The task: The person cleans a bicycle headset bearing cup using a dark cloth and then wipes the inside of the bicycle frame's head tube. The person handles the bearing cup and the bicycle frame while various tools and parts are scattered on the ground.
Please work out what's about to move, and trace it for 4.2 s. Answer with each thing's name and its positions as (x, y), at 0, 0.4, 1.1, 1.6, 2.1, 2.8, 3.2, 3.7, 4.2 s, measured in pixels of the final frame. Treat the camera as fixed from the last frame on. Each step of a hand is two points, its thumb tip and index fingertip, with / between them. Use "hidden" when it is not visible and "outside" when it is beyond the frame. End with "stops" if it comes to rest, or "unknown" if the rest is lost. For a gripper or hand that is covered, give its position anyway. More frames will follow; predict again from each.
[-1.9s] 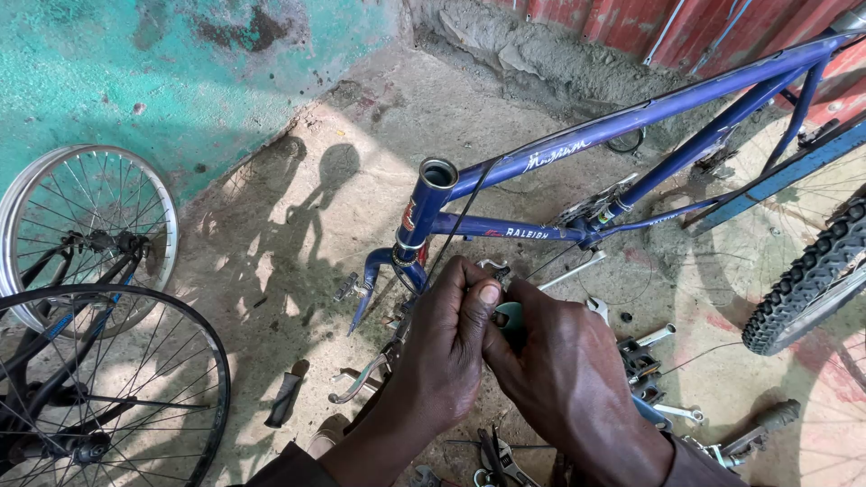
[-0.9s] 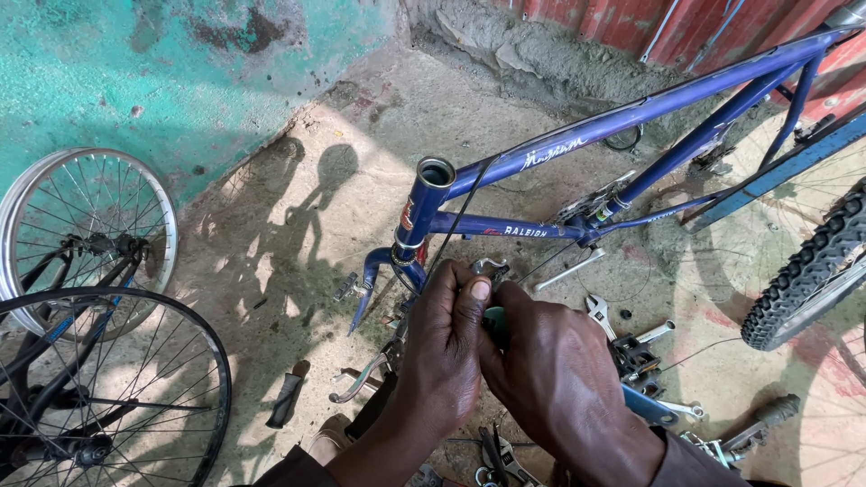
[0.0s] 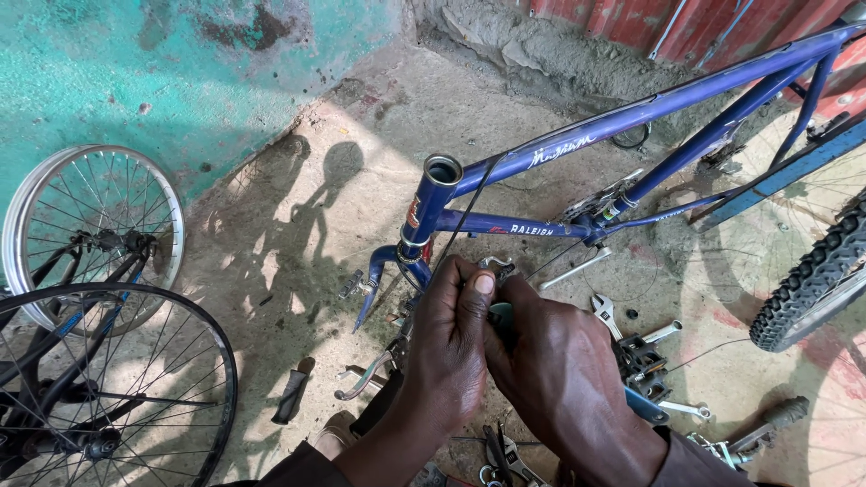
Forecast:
caged ball bearing ring: hidden (479, 285) (490, 280) (487, 278) (490, 279) (499, 283) (499, 285) stops
flat cone wrench with blue handle: (502, 318) (539, 297) (565, 344) (561, 340) (560, 335) (559, 341) stops
left hand: (483, 276)/(484, 304) (458, 263)/(484, 292) (468, 266)/(503, 258) (462, 260)/(500, 261) (462, 264)/(498, 253) (468, 270)/(509, 266) (468, 270)/(507, 267) (474, 273)/(506, 268) (474, 278)/(504, 262)
right hand: (475, 319)/(501, 303) (487, 298)/(505, 293) (512, 277)/(525, 300) (519, 278)/(529, 292) (525, 279)/(521, 286) (535, 277)/(530, 294) (537, 280)/(529, 291) stops

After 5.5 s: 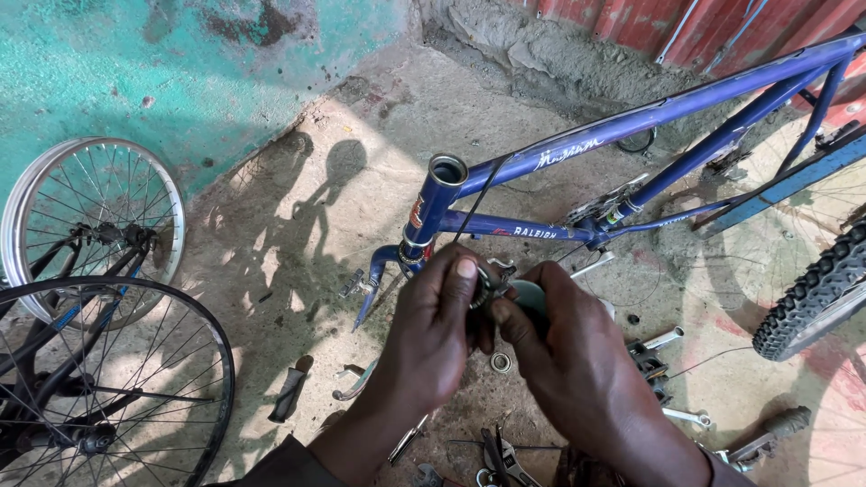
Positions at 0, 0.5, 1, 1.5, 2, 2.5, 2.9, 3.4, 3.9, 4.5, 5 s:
caged ball bearing ring: (480, 284) (495, 294) (504, 300) (503, 302) (496, 314) (484, 291) (497, 286) (514, 294) (517, 296) (481, 265) (509, 283)
flat cone wrench with blue handle: (530, 303) (522, 305) (517, 303) (516, 304) (506, 314) (551, 279) (566, 353) (562, 352) (559, 352) (575, 325) (547, 288)
left hand: (468, 260)/(494, 284) (476, 262)/(499, 287) (489, 271)/(483, 305) (492, 268)/(488, 301) (492, 271)/(488, 309) (459, 258)/(486, 300) (510, 301)/(530, 265) (529, 323)/(542, 258) (538, 327)/(546, 255) (490, 282)/(503, 242) (530, 309)/(524, 276)
right hand: (500, 303)/(505, 313) (478, 311)/(523, 321) (486, 304)/(525, 324) (487, 308)/(506, 321) (485, 320)/(513, 331) (503, 295)/(506, 281) (521, 290)/(529, 300) (540, 286)/(547, 309) (533, 291)/(534, 307) (543, 264)/(530, 268) (561, 256)/(539, 239)

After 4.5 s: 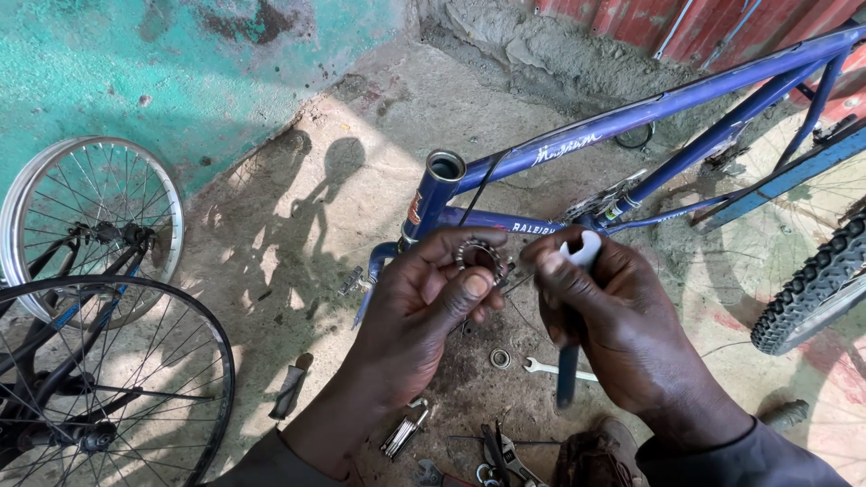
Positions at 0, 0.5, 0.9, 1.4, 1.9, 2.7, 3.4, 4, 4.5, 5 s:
caged ball bearing ring: (479, 262) (507, 280) (499, 279) (503, 279) (525, 311) (473, 324) (459, 305) (446, 331) (458, 320) (490, 305)
flat cone wrench with blue handle: (572, 322) (545, 286) (568, 274) (594, 301) (518, 408) stops
left hand: (488, 279)/(501, 239) (528, 306)/(522, 273) (523, 305)/(507, 274) (524, 305)/(506, 276) (538, 344)/(535, 297) (483, 357)/(475, 311) (451, 333)/(451, 283) (429, 329)/(432, 326) (443, 305)/(444, 313) (458, 294)/(491, 269)
right hand: (541, 261)/(528, 265) (558, 253)/(537, 235) (610, 217)/(620, 228) (612, 251)/(617, 248) (560, 369)/(571, 368) (489, 445)/(502, 445) (484, 297)/(479, 289) (463, 318)/(460, 309) (485, 332)/(477, 299) (522, 317)/(521, 283)

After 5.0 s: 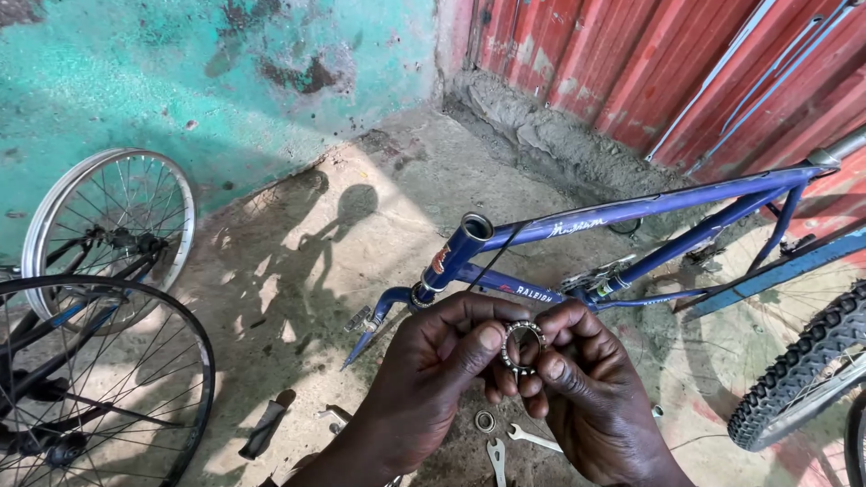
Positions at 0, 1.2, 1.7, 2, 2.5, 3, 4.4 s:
caged ball bearing ring: (522, 348) (542, 348) (539, 341) (539, 333) (535, 326) (539, 328) (538, 335)
left hand: (501, 333)/(526, 316) (539, 365)/(546, 322) (541, 362)/(547, 316) (533, 356)/(545, 314) (533, 352)/(535, 310) (537, 357)/(541, 311) (539, 360)/(535, 315)
right hand: (549, 361)/(546, 333) (563, 371)/(562, 344) (560, 368)/(555, 333) (556, 359)/(556, 340) (535, 352)/(541, 335) (537, 359)/(559, 321) (524, 362)/(539, 353)

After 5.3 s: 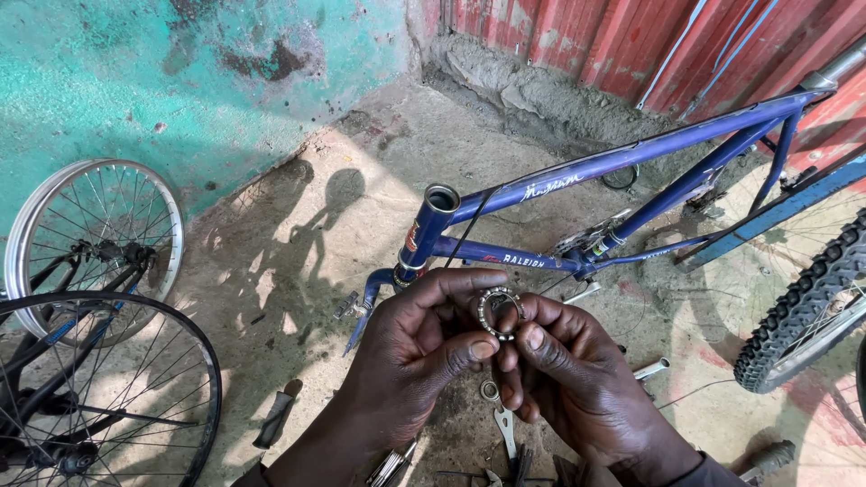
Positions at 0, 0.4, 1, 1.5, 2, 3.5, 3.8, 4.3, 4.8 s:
caged ball bearing ring: (501, 313) (492, 314) (498, 324) (500, 318) (501, 265) (504, 281) (503, 282) (500, 284) (496, 286)
left hand: (494, 344)/(501, 280) (490, 341)/(498, 287) (503, 356)/(501, 292) (504, 341)/(521, 287) (438, 240)/(426, 194) (452, 216)/(436, 207) (458, 223)/(447, 212) (458, 213)/(438, 189) (458, 216)/(441, 188)
right hand: (524, 333)/(503, 332) (515, 336)/(505, 336) (523, 325)/(512, 313) (511, 319)/(511, 307) (520, 260)/(522, 267) (519, 267)/(518, 272) (518, 268)/(516, 273) stops

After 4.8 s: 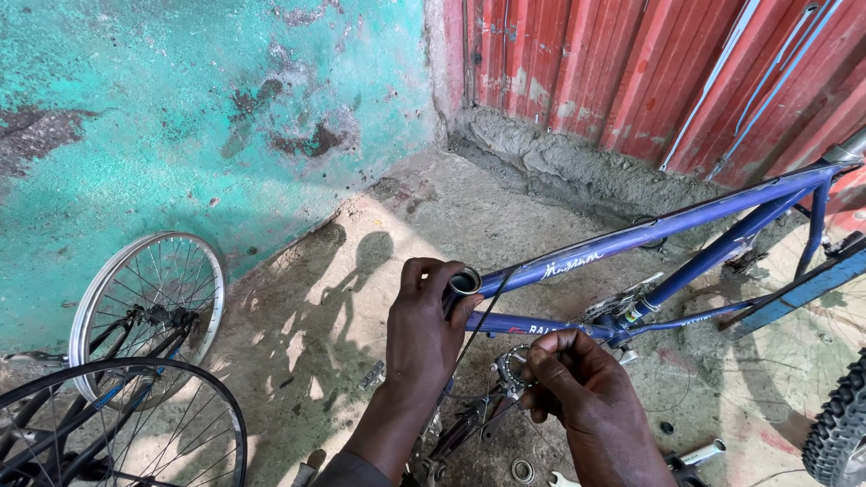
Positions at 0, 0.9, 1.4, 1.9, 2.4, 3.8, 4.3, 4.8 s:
caged ball bearing ring: (518, 367) (492, 383) (475, 393) (469, 402) (437, 433) (478, 462) (473, 388) hidden
left hand: (479, 295)/(462, 268) (413, 282)/(417, 299) (462, 406)/(450, 431) (402, 411)/(396, 405) (433, 454)/(431, 431) (487, 483)/(488, 464) (399, 361)/(397, 359) (418, 374)/(411, 344)
right hand: (536, 352)/(535, 357) (557, 344)/(561, 344) (484, 393)/(483, 376) (483, 401)/(472, 387) (456, 470)/(444, 444) (489, 455)/(493, 468) (454, 395)/(466, 376) (439, 371)/(445, 348)

